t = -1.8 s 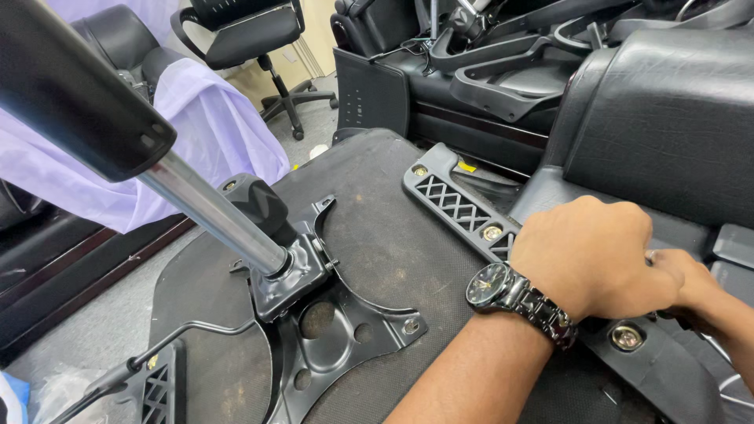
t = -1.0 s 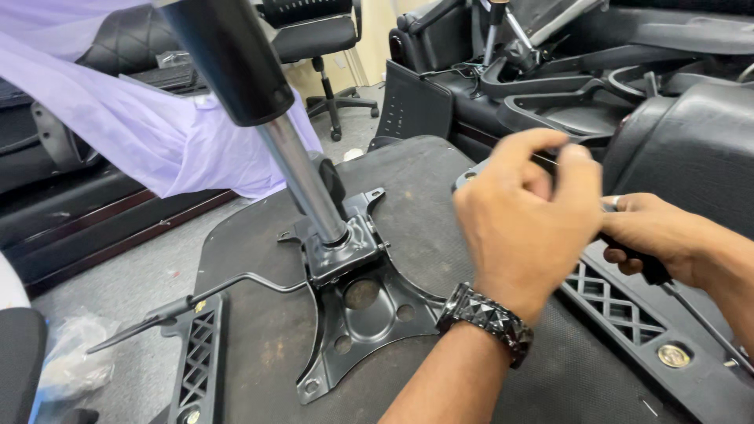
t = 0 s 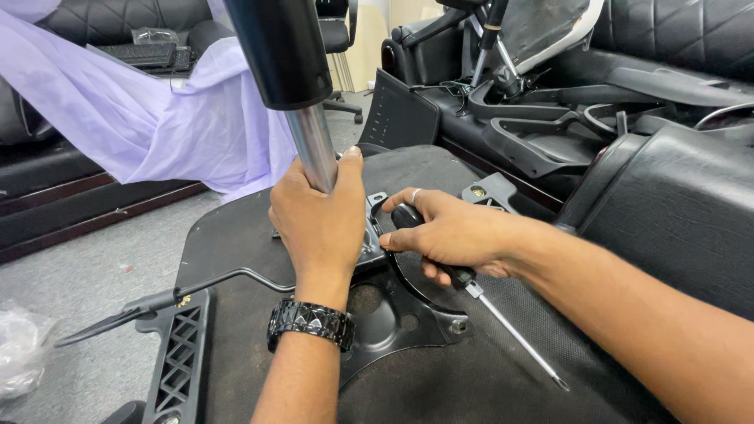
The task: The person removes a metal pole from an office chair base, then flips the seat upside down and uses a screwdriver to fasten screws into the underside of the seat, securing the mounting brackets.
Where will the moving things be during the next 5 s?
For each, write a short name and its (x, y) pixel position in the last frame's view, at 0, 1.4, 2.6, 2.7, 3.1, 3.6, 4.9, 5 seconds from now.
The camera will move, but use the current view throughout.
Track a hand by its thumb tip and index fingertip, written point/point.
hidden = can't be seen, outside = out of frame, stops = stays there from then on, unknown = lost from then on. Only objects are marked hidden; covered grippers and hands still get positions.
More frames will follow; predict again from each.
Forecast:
black-handled screwdriver: (464, 278) (495, 283) (480, 320) (475, 322) (454, 302) (449, 268) (474, 260) (478, 263)
chair base with metal pole and mounting plate: (309, 135) (332, 143) (258, 107) (242, 120) (140, 256) (168, 230) (156, 278) (132, 255)
left hand: (351, 143)/(342, 176) (337, 124)/(316, 135) (209, 92)/(181, 105) (199, 118)/(180, 136) (195, 220)/(189, 236) (205, 268)/(200, 279) (145, 303)/(148, 306) (154, 284)/(157, 285)
right hand: (376, 239)/(382, 213) (388, 239)/(415, 267) (433, 195)/(373, 242) (423, 205)/(371, 248) (405, 212)/(366, 249) (408, 198)/(376, 236) (412, 192)/(386, 221) (411, 192)/(386, 218)

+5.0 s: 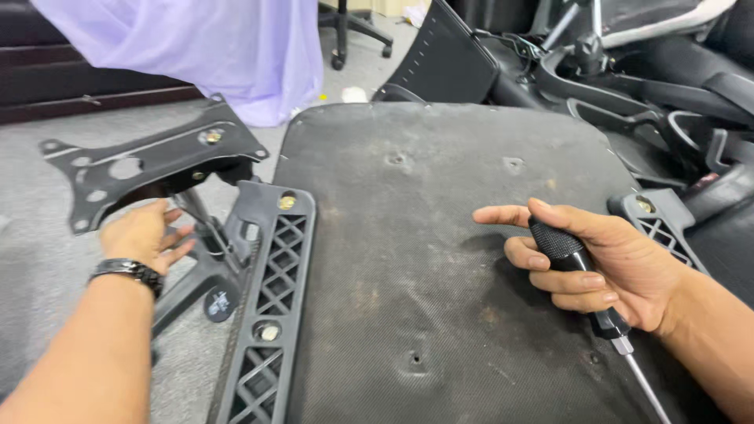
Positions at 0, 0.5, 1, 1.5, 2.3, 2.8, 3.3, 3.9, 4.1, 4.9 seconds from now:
black-handled screwdriver: (607, 320) (585, 323) (565, 320) (570, 317) (618, 213) (630, 214) (635, 214) (640, 214) (632, 212) hidden
chair base with metal pole and mounting plate: (194, 212) (194, 212) (194, 212) (194, 212) (194, 212) (172, 199) (212, 169) (239, 134) (253, 125) (329, 95)
black chair seat with armrests: (445, 261) (445, 261) (411, 276) (416, 275) (409, 256) (401, 260) (409, 266) (413, 262) (413, 258) (400, 248)
left hand: (164, 202)/(166, 203) (257, 172)/(275, 194) (276, 230)/(261, 225) (262, 232)/(278, 255) (182, 189)/(160, 218) (201, 241)/(194, 262) (237, 222)/(222, 227) (226, 213)/(215, 211) (212, 206)/(207, 194) (218, 331)/(224, 316)
right hand: (539, 201)/(483, 220) (517, 209)/(470, 226) (484, 210)/(439, 232) (489, 211)/(443, 227) (564, 229)/(623, 244) (573, 233)/(629, 246) (574, 233)/(636, 251) (577, 236)/(645, 252) (573, 237)/(641, 259) (586, 241)/(584, 269)

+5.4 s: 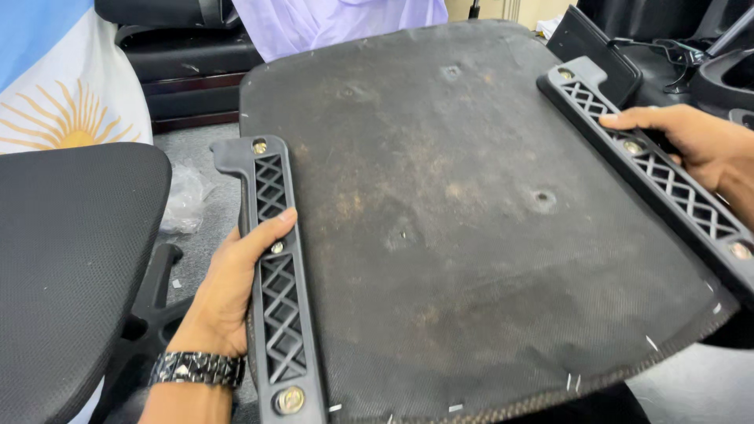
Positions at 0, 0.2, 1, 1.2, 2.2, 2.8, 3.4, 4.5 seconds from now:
black-handled screwdriver: hidden hidden hidden hidden (713, 205) (739, 227) hidden (706, 153)
black chair seat with armrests: (442, 194) (453, 192) (457, 198) (461, 199) (453, 174) (462, 185) (458, 197) (455, 195)
left hand: (288, 214)/(296, 219) (295, 201)/(309, 211) (317, 192)/(325, 205) (313, 187)/(320, 195) (330, 201)/(287, 217) (324, 235)/(293, 232) (316, 251)/(286, 266) (309, 254)/(257, 265)
right hand: (612, 126)/(613, 143) (613, 114)/(612, 127) (595, 131)/(598, 150) (600, 128)/(611, 141) (604, 108)/(620, 142) (620, 129)/(647, 167) (635, 144)/(644, 179) (628, 152)/(675, 197)

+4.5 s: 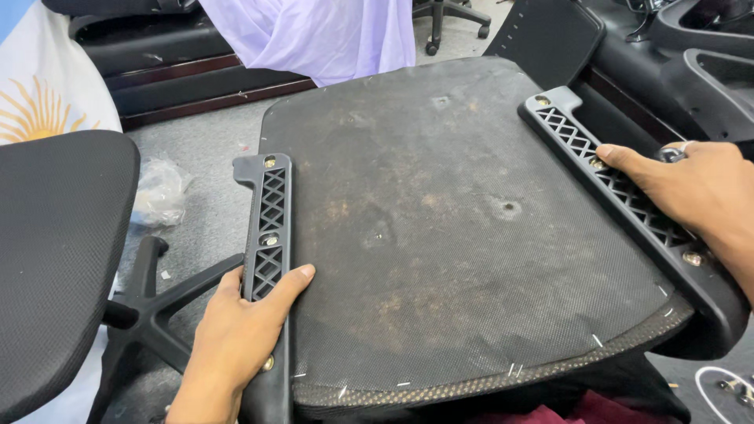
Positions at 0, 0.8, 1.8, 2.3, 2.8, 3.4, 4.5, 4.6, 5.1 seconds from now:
black-handled screwdriver: (674, 154) outside outside outside outside outside outside outside outside
left hand: (305, 273)/(256, 283) (682, 232)/(658, 193) (736, 254)/(720, 244) (733, 253)/(720, 243) (722, 252)/(711, 250) (714, 269)/(697, 259) (678, 256)/(690, 255) stops
right hand: (602, 155)/(649, 196) outside outside outside outside outside outside outside outside

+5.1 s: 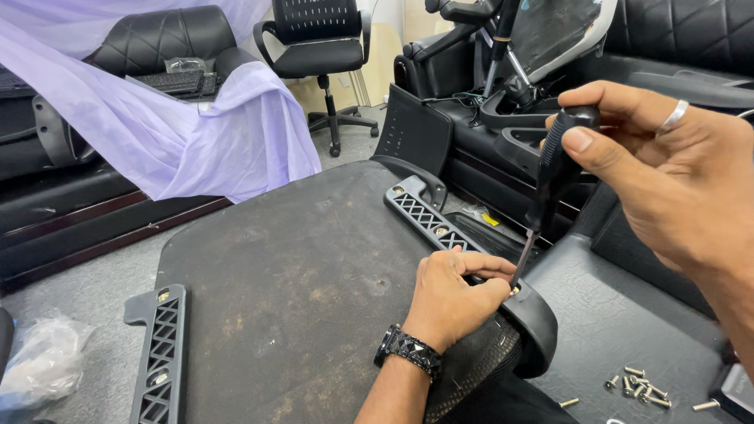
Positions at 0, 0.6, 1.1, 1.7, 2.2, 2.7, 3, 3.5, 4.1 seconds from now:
left hand: (499, 282)/(510, 274) (516, 241)/(521, 206) (555, 221)/(548, 197) (544, 227)/(542, 196) (545, 214)/(548, 194) (568, 224)/(554, 201) (565, 219)/(552, 200) (568, 231)/(546, 206) (550, 238)/(550, 205)
right hand: (572, 138)/(568, 100) (533, 149)/(540, 108) (526, 154)/(537, 106) (552, 132)/(553, 98) (565, 131)/(554, 98) (562, 139)/(574, 105) (577, 137)/(568, 100) (567, 134)/(574, 91) (572, 124)/(566, 84)

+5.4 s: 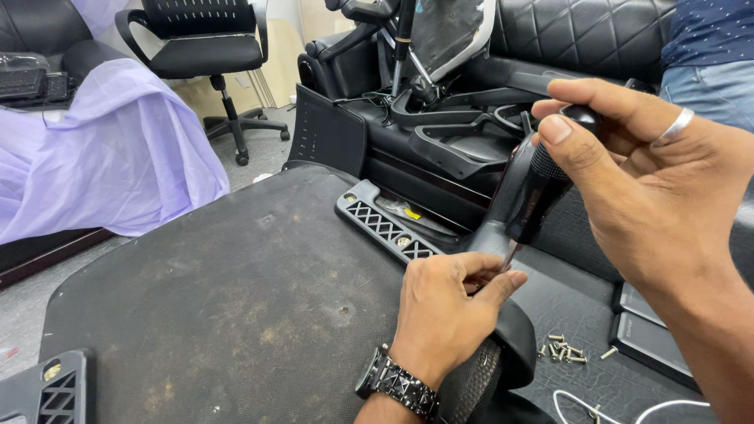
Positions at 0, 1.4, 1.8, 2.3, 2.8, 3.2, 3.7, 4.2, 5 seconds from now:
right hand: (552, 124)/(561, 85) (553, 126)/(551, 96) (553, 118)/(553, 93) (551, 122)/(556, 86) (552, 117)/(554, 85) (544, 119)/(554, 81) (543, 122)/(556, 79) (527, 126)/(543, 84) (513, 131)/(536, 76)

